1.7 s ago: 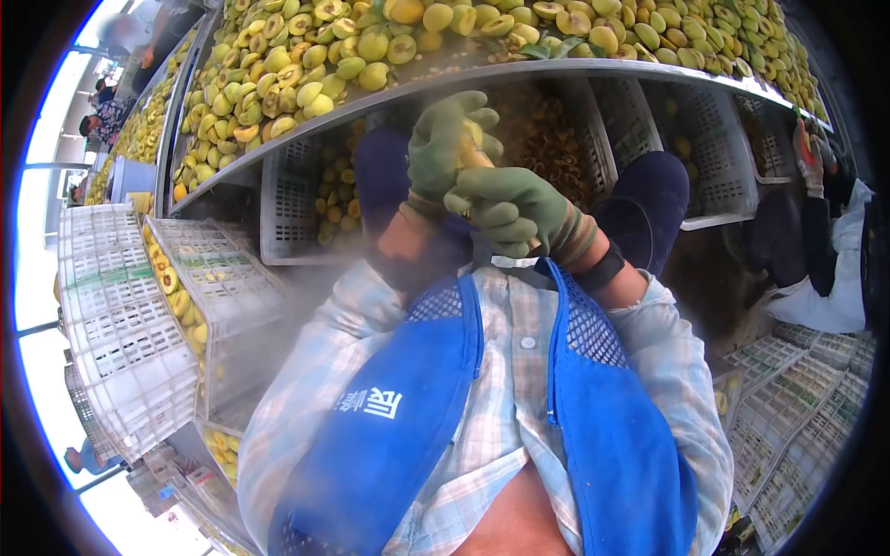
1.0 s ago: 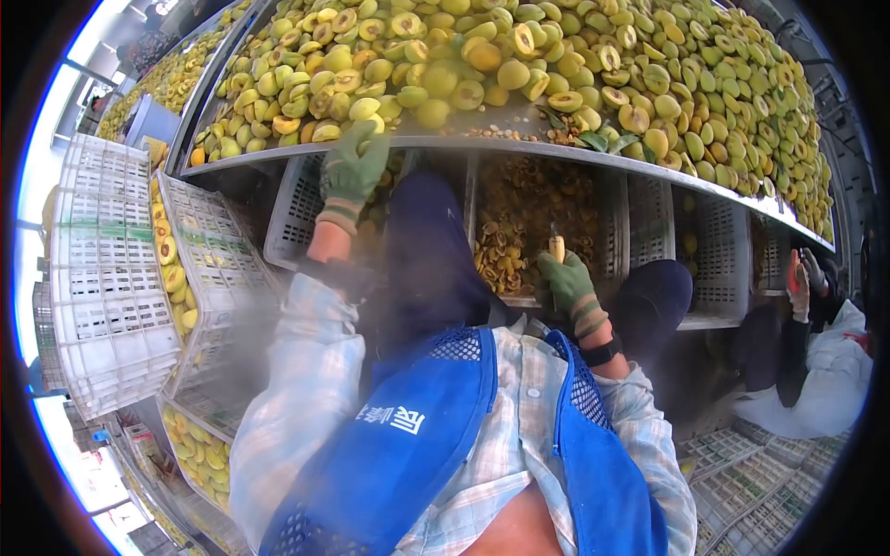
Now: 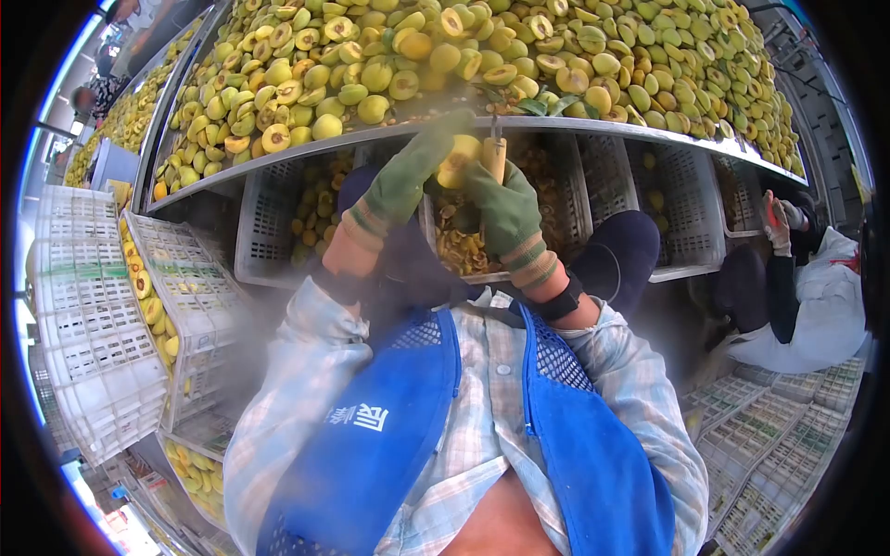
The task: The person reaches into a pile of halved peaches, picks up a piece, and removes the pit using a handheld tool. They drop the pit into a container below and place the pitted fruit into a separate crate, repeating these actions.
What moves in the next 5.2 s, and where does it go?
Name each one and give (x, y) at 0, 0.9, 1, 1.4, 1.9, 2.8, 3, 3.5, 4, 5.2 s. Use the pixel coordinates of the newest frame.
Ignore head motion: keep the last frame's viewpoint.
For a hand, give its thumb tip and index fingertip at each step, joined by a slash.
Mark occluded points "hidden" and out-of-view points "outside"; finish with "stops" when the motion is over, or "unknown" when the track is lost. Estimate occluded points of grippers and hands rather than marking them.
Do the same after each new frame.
wooden-handled pitting knife: (495, 153) (461, 208) (464, 213) (463, 232) (471, 216) (477, 224) (471, 230) (474, 238) (474, 202) (484, 196)
yellow-green peach half: (458, 161) (440, 188) (443, 191) (441, 210) (455, 195) (462, 210) (457, 211) (460, 217) (447, 179) hidden
left hand: (443, 142)/(459, 117) (409, 142)/(459, 148) (416, 143)/(462, 152) (446, 155)/(472, 181) (436, 145)/(480, 163) (448, 159)/(485, 165) (448, 163)/(480, 176) (465, 174)/(490, 195) (429, 136)/(439, 126) (478, 41)/(460, 44)
right hand: (471, 162)/(463, 159) (448, 230)/(450, 241) (448, 234)/(449, 245) (457, 261)/(458, 260) (451, 245)/(439, 246) (465, 251)/(457, 252) (458, 257)/(460, 257) (467, 268)/(461, 277) (476, 220)/(457, 237) (471, 208)/(474, 222)

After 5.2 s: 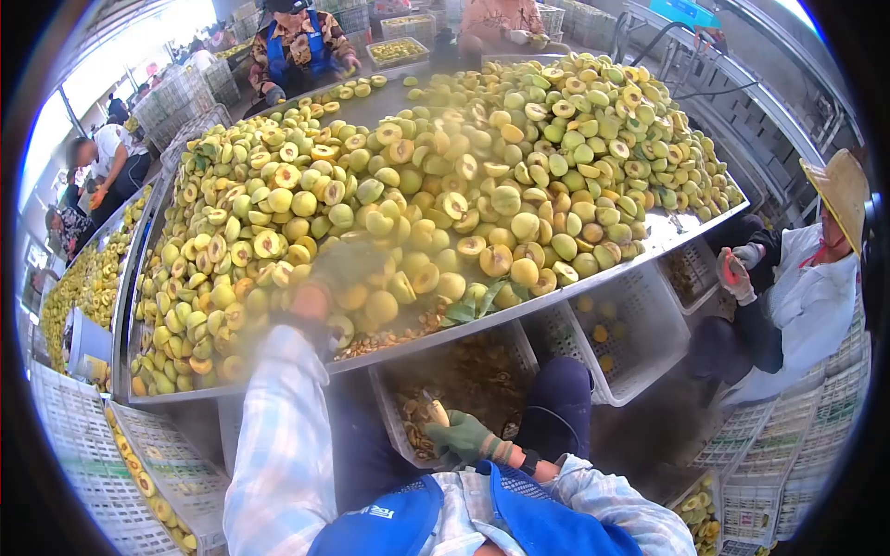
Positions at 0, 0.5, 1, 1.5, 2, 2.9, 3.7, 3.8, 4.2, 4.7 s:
wooden-handled pitting knife: (435, 410) (451, 430) (453, 432) (452, 421) (439, 434) (431, 445) (420, 434) (420, 433) (419, 437) (420, 408)
orange-yellow peach half: hidden hidden (419, 405) (421, 403) (421, 413) (421, 418) (417, 399) (418, 402) (417, 407) (409, 378)
left hand: (393, 263)/(379, 260) (396, 289)/(381, 286) (390, 390)/(419, 369) (400, 393)/(419, 363) (401, 406)/(415, 374) (404, 395)/(438, 389) (416, 396)/(415, 375) (407, 397)/(416, 374) (403, 394)/(422, 375) (380, 373)/(389, 346)
right hand: (426, 427)/(432, 434) (439, 447)/(440, 451) (438, 453)/(435, 443) (433, 443)/(431, 436) (424, 455)/(432, 454) (421, 466)/(424, 461) (429, 444)/(406, 467) (429, 444)/(408, 467) (427, 449)/(414, 475) (433, 419)/(404, 432)

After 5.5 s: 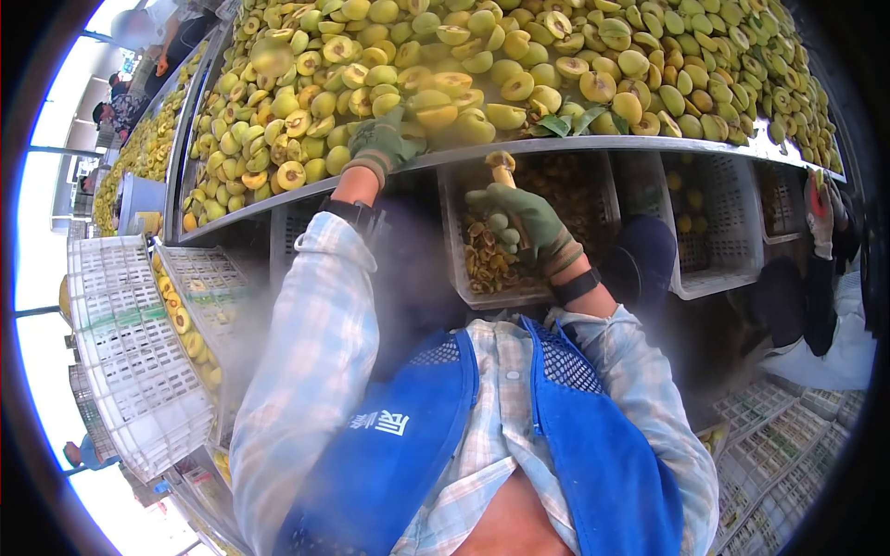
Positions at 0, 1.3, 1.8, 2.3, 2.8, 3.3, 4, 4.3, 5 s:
wooden-handled pitting knife: (502, 174) (491, 222) (480, 231) (477, 241) (468, 244) (466, 236) (455, 240) (458, 248) (461, 252)
greenish peach half with dark pit: hidden (458, 195) (456, 210) (455, 215) (452, 221) (453, 217) (437, 216) (439, 223) (447, 231)
left hand: (424, 142)/(404, 119) (435, 176)/(457, 151) (433, 186)/(466, 173) (436, 182)/(467, 179) (433, 190)/(453, 185) (426, 190)/(443, 182) (403, 195)/(429, 182) (408, 202)/(438, 183) (423, 208)/(456, 199)
right hand: (497, 188)/(475, 204) (473, 243)/(476, 240) (466, 256)/(474, 255) (467, 266)/(488, 258) (465, 270)/(481, 261) (472, 266)/(484, 254) (453, 270)/(463, 258) (444, 275)/(453, 278) (461, 282)/(463, 261)

